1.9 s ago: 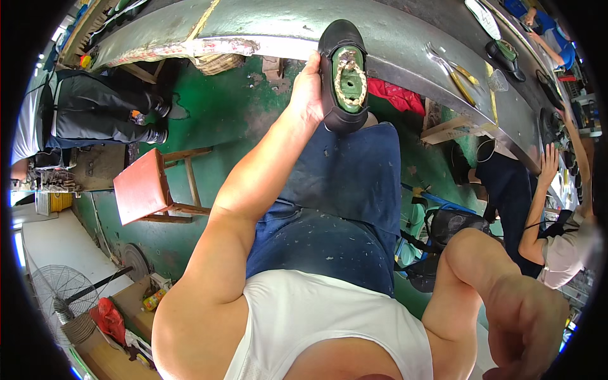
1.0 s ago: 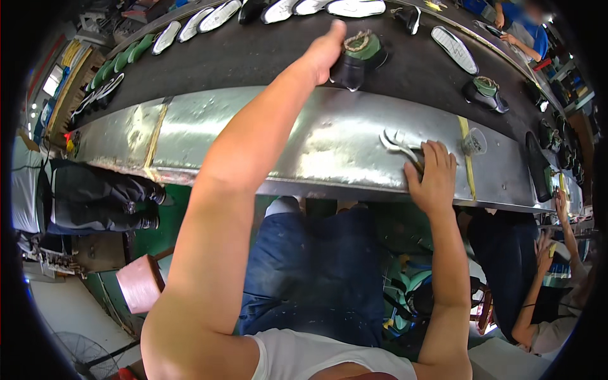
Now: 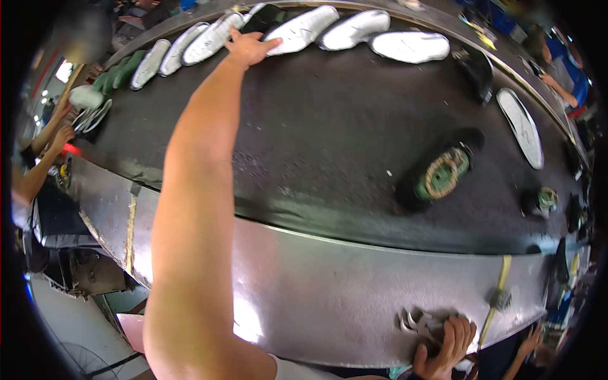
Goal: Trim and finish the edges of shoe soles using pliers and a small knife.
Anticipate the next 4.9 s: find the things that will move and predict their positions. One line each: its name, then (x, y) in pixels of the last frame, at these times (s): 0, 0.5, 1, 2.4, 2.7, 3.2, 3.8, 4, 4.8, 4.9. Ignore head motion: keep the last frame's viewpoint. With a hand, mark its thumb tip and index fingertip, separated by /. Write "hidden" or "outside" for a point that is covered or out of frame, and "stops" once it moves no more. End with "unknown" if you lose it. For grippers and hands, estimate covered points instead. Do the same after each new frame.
lasting pliers with yellow handles: (429, 332) (429, 332) (421, 320) outside outside outside outside outside outside outside
black shoe with white sole on green last: (300, 30) (268, 84) (197, 309) outside outside outside outside outside (306, 379) (305, 378)
black shoe with white sole on green last: (259, 21) (218, 74) (140, 268) (158, 318) stops
left hand: (281, 40)/(258, 34) (248, 102)/(226, 98) (206, 301)/(176, 243) (297, 374)/(300, 356) (293, 372)/(305, 355) (294, 365)/(312, 348) (318, 369)/(328, 352) (322, 370)/(331, 354) (318, 354)/(327, 335) (315, 352)/(323, 332)
right hand: (424, 345)/(449, 323) (422, 335)/(445, 314) (421, 322)/(443, 304) outside outside outside outside outside outside/(338, 379) outside

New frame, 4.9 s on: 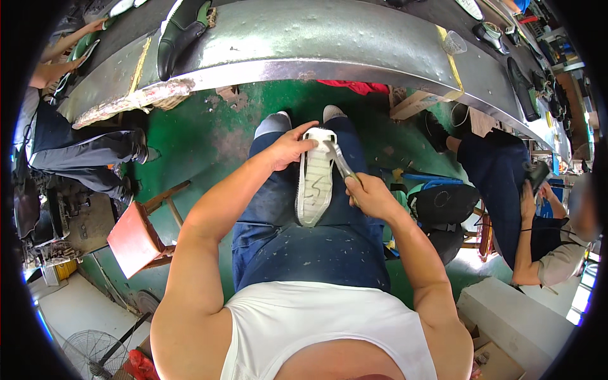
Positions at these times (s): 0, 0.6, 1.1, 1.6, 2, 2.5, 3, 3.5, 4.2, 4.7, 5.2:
lasting pliers with yellow handles: (343, 167) (366, 182) (354, 195) (342, 192) (341, 196) (360, 182) (352, 155) (364, 181) (368, 185) (358, 175) (341, 177)
black shoe with white sole on green last: (315, 177) (316, 172) (332, 173) (332, 175) (332, 168) (339, 167) (336, 170) (329, 167) (331, 169) (337, 173) (326, 167)
left hand: (319, 142)/(321, 127) (310, 169)/(317, 139) (316, 200)/(313, 163) (316, 191)/(315, 165) (304, 162)/(309, 159) (325, 177)/(330, 154) (326, 181)/(332, 156) (312, 200)/(309, 158) (329, 168)/(327, 145) (325, 172)/(319, 171) (324, 151)/(324, 140)
right hand: (347, 177)/(351, 187) (358, 191)/(352, 189) (369, 211)/(364, 189) (360, 210)/(363, 201) (351, 214)/(348, 194) (363, 195)/(367, 184) (357, 171)/(364, 170) (360, 199)/(361, 194) (371, 206)/(369, 196) (370, 192)/(376, 183) (340, 194)/(343, 193)

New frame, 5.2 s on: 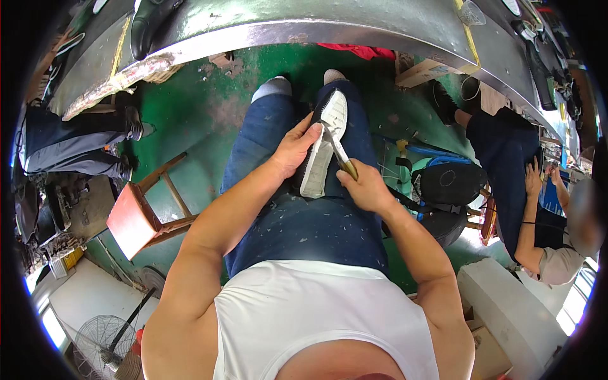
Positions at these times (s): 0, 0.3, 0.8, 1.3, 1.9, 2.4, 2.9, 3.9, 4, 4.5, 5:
lasting pliers with yellow handles: (340, 154) (346, 168) (369, 130) (369, 154) (337, 173) (348, 202) (364, 196) (367, 166) (366, 165) (363, 165) (360, 162)
black shoe with white sole on green last: (324, 142) (330, 147) (333, 148) (326, 149) (320, 147) (333, 149) (334, 150) outside outside outside outside
black shoe with white sole on green last: (150, 24) (150, 24) (150, 24) (150, 24) (150, 24) (150, 24) (150, 24) (150, 24) (150, 24) (150, 24) (132, 12)
left hand: (321, 125)/(322, 112) (325, 133)/(323, 110) (332, 139)/(334, 118) (332, 139)/(329, 127) (326, 134)/(326, 129) (332, 157)/(323, 127) (325, 181)/(310, 140) outside outside outside (122, 38)/(139, 33)
right hand: (339, 172)/(342, 170) (345, 173)/(337, 178) (369, 143)/(363, 157) (370, 171)/(377, 175) (343, 188)/(345, 174) (358, 212)/(364, 203) (367, 213)/(371, 217) (373, 171)/(360, 181) (373, 169)/(358, 181) (372, 167)/(356, 179) (368, 165)/(354, 178)

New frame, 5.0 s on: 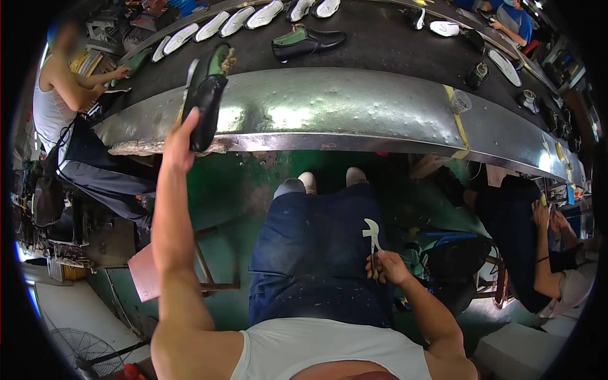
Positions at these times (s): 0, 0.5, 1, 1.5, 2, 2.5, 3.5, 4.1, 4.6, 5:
lasting pliers with yellow handles: (374, 247) (381, 248) (379, 252) (345, 253) (348, 244) (354, 245) (345, 234) (338, 228) (342, 232) (339, 213)
black shoe with white sole on green last: (205, 97) (334, 229) (336, 234) (318, 244) (321, 249) (320, 241) (321, 242) (314, 242) (313, 242) (311, 237)
left hand: (192, 114)/(204, 114) (329, 246)/(319, 214) (349, 204)/(346, 186) (315, 226)/(314, 197) (324, 226)/(327, 204) (317, 212)/(319, 195) (318, 210)/(317, 193) (301, 218)/(308, 195) (307, 209)/(307, 194) (297, 227)/(296, 210)
right hand: (381, 249)/(369, 261) (386, 251)/(373, 261) (376, 267)/(374, 264) (346, 276)/(342, 259) (346, 264)/(343, 256) (351, 265)/(349, 256) (345, 251)/(344, 254) (342, 241)/(344, 232) (345, 250)/(346, 251) (325, 236)/(342, 227)

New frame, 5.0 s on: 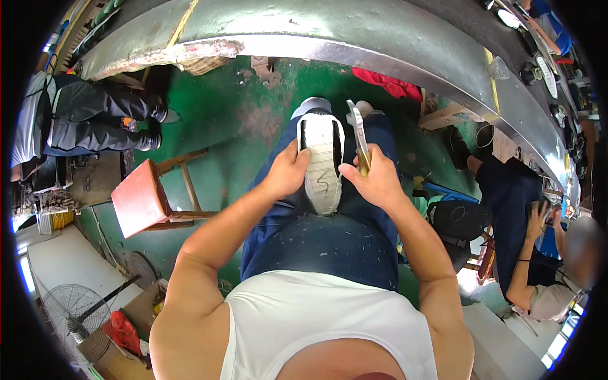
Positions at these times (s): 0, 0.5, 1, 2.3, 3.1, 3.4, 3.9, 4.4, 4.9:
lasting pliers with yellow handles: (361, 141) (380, 181) (374, 191) (381, 154) (399, 189) (401, 189) (387, 176) (375, 170) (378, 183)
black shoe with white sole on green last: (321, 163) (351, 172) (366, 173) (364, 165) (363, 151) (358, 160) (365, 165) (356, 166) (364, 166)
left hand: (308, 150)/(308, 131) (329, 183)/(348, 146) (339, 195)/(347, 159) (359, 180)/(368, 150) (333, 172)/(338, 126) (386, 128)/(375, 111) (357, 159)/(351, 161) (354, 140)/(363, 144) (372, 146)/(372, 142)
right hand: (342, 164)/(360, 157) (370, 193)/(374, 179) (385, 206)/(388, 184) (382, 167)/(389, 170) (388, 206)/(388, 200) (392, 202)/(389, 199) (393, 194)/(394, 187) (377, 183)/(382, 181) (376, 187)/(369, 192)

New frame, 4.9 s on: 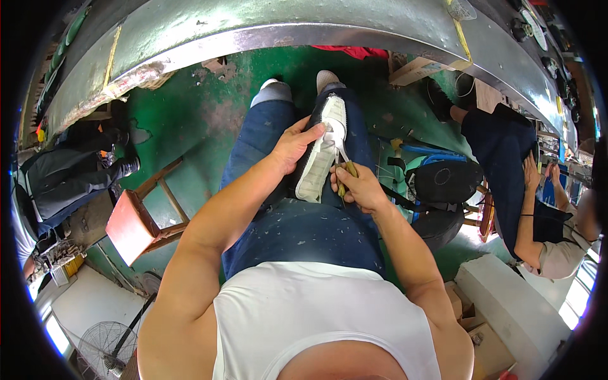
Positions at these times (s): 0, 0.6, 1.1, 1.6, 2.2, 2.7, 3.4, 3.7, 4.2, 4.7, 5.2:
lasting pliers with yellow handles: (341, 162) (361, 123) (368, 153) (344, 178) (346, 194) (350, 146) (362, 158) (339, 193) (336, 202) stops
black shoe with white sole on green last: (322, 147) (324, 149) (320, 148) (321, 149) (329, 146) (325, 150) (303, 91) (282, 51) (282, 50) (277, 53) (273, 53)
left hand: (324, 124)/(327, 119) (332, 128)/(321, 122) (332, 131)/(323, 123) (331, 133)/(323, 124) (327, 153)/(308, 121) (319, 176)/(300, 135) (259, 93)/(308, 79) (244, 40)/(298, 32) (245, 40)/(292, 29) (245, 44)/(294, 35) (237, 44)/(283, 31)
right hand: (338, 167)/(333, 174) (365, 137)/(365, 148) (371, 165)/(378, 173) (351, 189)/(356, 178) (356, 209)/(362, 207) (355, 166)/(358, 176) (362, 168)/(361, 175) (348, 201)/(355, 182) (344, 85)/(333, 60) outside (274, 3)/(261, 21)

